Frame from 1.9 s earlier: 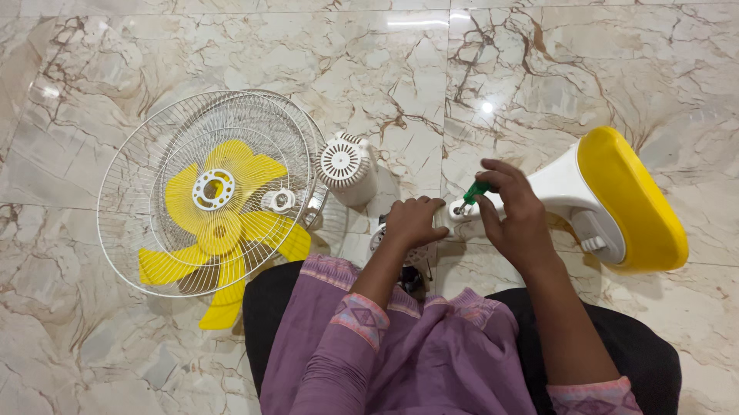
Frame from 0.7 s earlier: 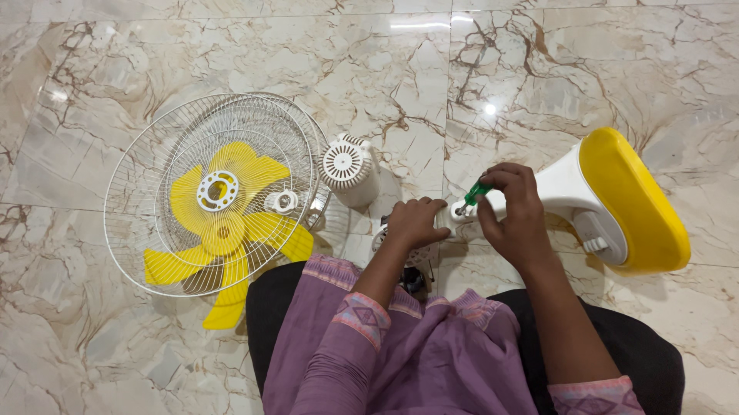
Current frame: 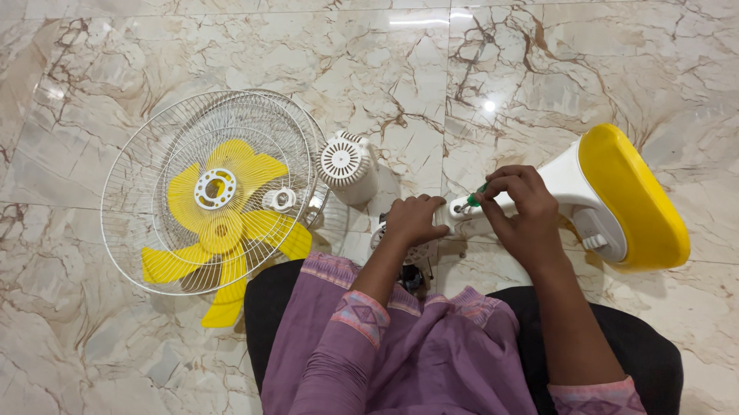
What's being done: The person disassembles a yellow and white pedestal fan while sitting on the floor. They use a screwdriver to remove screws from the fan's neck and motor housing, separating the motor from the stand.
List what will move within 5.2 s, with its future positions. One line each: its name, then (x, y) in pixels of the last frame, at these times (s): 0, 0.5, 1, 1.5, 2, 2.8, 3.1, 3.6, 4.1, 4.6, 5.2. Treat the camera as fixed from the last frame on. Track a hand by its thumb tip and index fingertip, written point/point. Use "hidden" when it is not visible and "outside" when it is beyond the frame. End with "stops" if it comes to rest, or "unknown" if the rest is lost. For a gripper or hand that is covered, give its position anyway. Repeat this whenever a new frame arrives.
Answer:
green-handled screwdriver: (475, 198) (482, 194) (482, 198) (496, 199) (591, 237) (534, 283) (521, 278) (497, 269) stops
white fan stand with yellow base: (584, 196) (584, 196) (584, 196) (586, 196) (581, 189) (586, 209) (582, 189) (580, 175) (584, 169) (584, 157) (586, 160)
fan motor with white faceplate: (401, 247) (396, 245) (397, 244) (396, 242) (395, 235) (385, 232) (394, 235) (404, 236) (389, 223) (401, 236) (396, 221)
left hand: (446, 232)/(442, 203) (444, 231)/(440, 202) (445, 232)/(441, 201) (444, 228)/(441, 201) (439, 225)/(441, 203) (429, 241)/(429, 229) (430, 235)/(432, 227) (432, 230)/(431, 224) (446, 227)/(442, 206) (436, 219)/(450, 203) (460, 226)/(456, 199)
right hand: (481, 196)/(491, 191) (487, 194)/(495, 186) (482, 196)/(489, 187) (502, 188)/(510, 179) (597, 187)/(592, 172) (471, 250)/(467, 243) (463, 255)/(472, 237) (486, 205)/(484, 203) (486, 195)/(488, 206) (487, 201)/(491, 193) (491, 193)/(488, 191)

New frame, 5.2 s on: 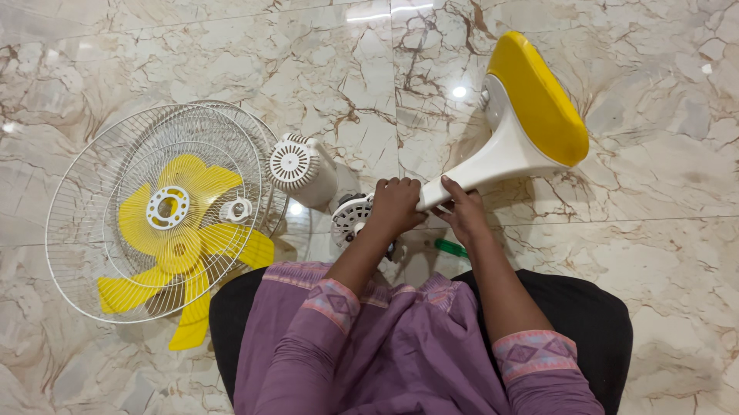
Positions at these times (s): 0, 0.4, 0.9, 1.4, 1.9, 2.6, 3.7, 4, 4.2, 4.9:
white fan stand with yellow base: (514, 138) (505, 132) (524, 151) (520, 145) (519, 146) (524, 149) (525, 148) (533, 152) (532, 150) (515, 138)
left hand: (422, 217)/(415, 191) (411, 211)/(403, 192) (401, 216)/(405, 185) (406, 203)/(407, 174) (402, 210)/(409, 183) (407, 202)/(405, 178) (408, 199)/(410, 180) (412, 203)/(414, 182) (412, 203)/(415, 182) (409, 206)/(404, 187)
right hand: (446, 181)/(445, 180) (434, 189)/(441, 173) (433, 178)/(450, 176) (433, 184)/(442, 182) (429, 191)/(433, 186) (426, 198)/(431, 193) (422, 213)/(419, 208) (429, 212)/(425, 195) (428, 211)/(424, 193) (422, 212)/(421, 206)

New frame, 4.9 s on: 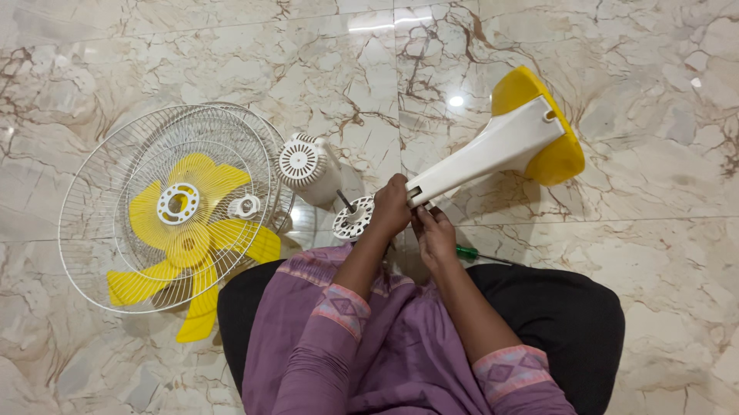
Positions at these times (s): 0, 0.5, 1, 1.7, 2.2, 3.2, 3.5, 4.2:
left hand: (409, 203)/(404, 183) (411, 206)/(404, 186) (406, 203)/(404, 187) (405, 202)/(404, 186) (405, 206)/(402, 185) (392, 225)/(381, 195) (383, 274)/(351, 225) (381, 258)/(357, 213)
right hand: (422, 208)/(421, 203) (422, 210)/(420, 209) (421, 210)/(420, 207) (423, 214)/(422, 208) (417, 211)/(417, 210) (441, 236)/(434, 230) (504, 224)/(503, 223) (418, 207)/(423, 211)

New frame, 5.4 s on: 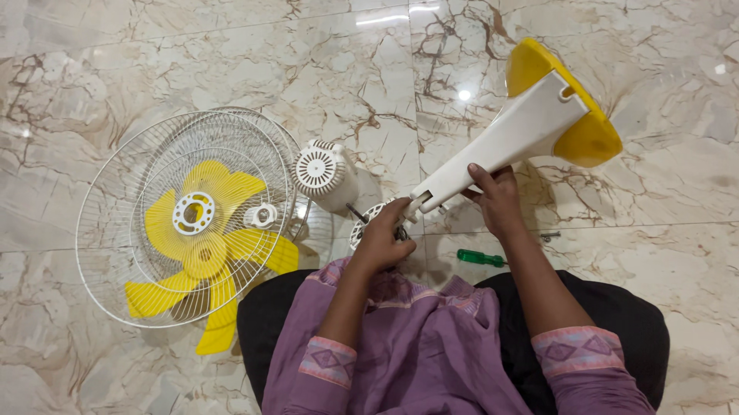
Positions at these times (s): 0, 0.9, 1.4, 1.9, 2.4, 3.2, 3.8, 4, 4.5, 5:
white fan stand with yellow base: (528, 124) (532, 133) (523, 133) (513, 130) (520, 128) (505, 142) (521, 157) (532, 148) (528, 141) (521, 141)
fan motor with white faceplate: (376, 231) (383, 245) (383, 242) (386, 245) (387, 244) (385, 243) (380, 251) (383, 247) (392, 258) (399, 255)
left hand: (409, 243)/(406, 199) (418, 224)/(411, 211) (413, 219)/(399, 199) (414, 217)/(398, 198) (417, 216)/(404, 195) (409, 224)/(411, 192) (406, 232)/(414, 205) (414, 230)/(418, 200) (428, 236)/(424, 201) (414, 257)/(393, 233)
right hand: (474, 168)/(481, 156) (461, 178)/(490, 157) (448, 180)/(483, 159) (438, 184)/(474, 159) (446, 182)/(483, 156) (439, 199)/(462, 171) (455, 198)/(469, 182) (493, 174)/(496, 163) (515, 158)/(488, 157) (514, 156)/(488, 154)

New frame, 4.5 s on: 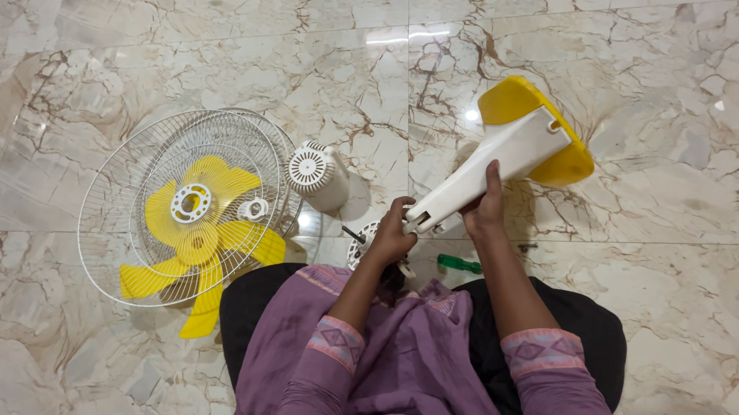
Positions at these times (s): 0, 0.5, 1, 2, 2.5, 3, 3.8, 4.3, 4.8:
white fan stand with yellow base: (512, 150) (506, 151) (528, 151) (591, 149) (579, 157) (583, 163) (582, 156) (581, 158) (574, 149)
fan motor with white faceplate: (376, 254) (383, 250) (388, 255) (386, 245) (388, 249) (396, 246) (394, 238) (399, 240) (402, 248)
left hand: (413, 235)/(411, 201) (396, 252)/(378, 228) (388, 263)/(377, 251) (381, 267)/(363, 249) (387, 266)/(363, 253) (398, 262)/(379, 252) (387, 260)/(373, 252) (365, 250)/(360, 242) (395, 255)/(398, 248)
right hand: (497, 164)/(474, 163) (497, 163)/(475, 161) (533, 182)/(498, 165) (586, 201)/(527, 179) (576, 202)/(524, 177) (569, 193)/(546, 170) (556, 190)/(523, 172) (563, 191)/(524, 170) (562, 184)/(516, 168)

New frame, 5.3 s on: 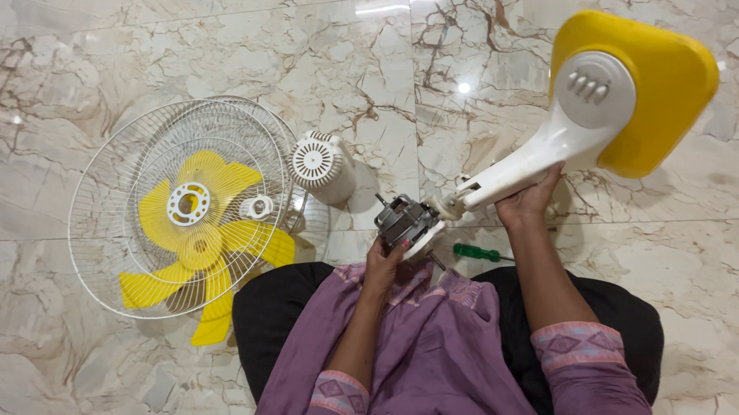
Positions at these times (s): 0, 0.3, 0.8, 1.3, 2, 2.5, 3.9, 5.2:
green-handled screwdriver: (482, 254) (482, 254) (482, 254) (482, 254) (496, 272) (481, 273) (532, 197) (531, 196)
white fan stand with yellow base: (583, 124) (578, 132) (570, 138) (573, 134) (573, 134) (573, 134) (573, 134) (560, 127)
fan motor with white faceplate: (408, 226) (406, 218) (399, 211) (405, 204) (405, 204) (405, 204) (404, 191) (405, 216)
left hand: (406, 242)/(400, 229) (414, 242)/(398, 216) (408, 239)/(391, 207) (373, 257)/(352, 234) outside/(212, 411) (343, 359)/(350, 344) (409, 233)/(379, 202) (407, 231)/(386, 195)
right hand: (563, 165)/(526, 153) (526, 161)/(507, 161) (504, 165)/(489, 176) (484, 190)/(492, 190) (476, 271)/(473, 248) (472, 269)/(476, 253) (534, 178)/(542, 176) (513, 177)/(528, 176)

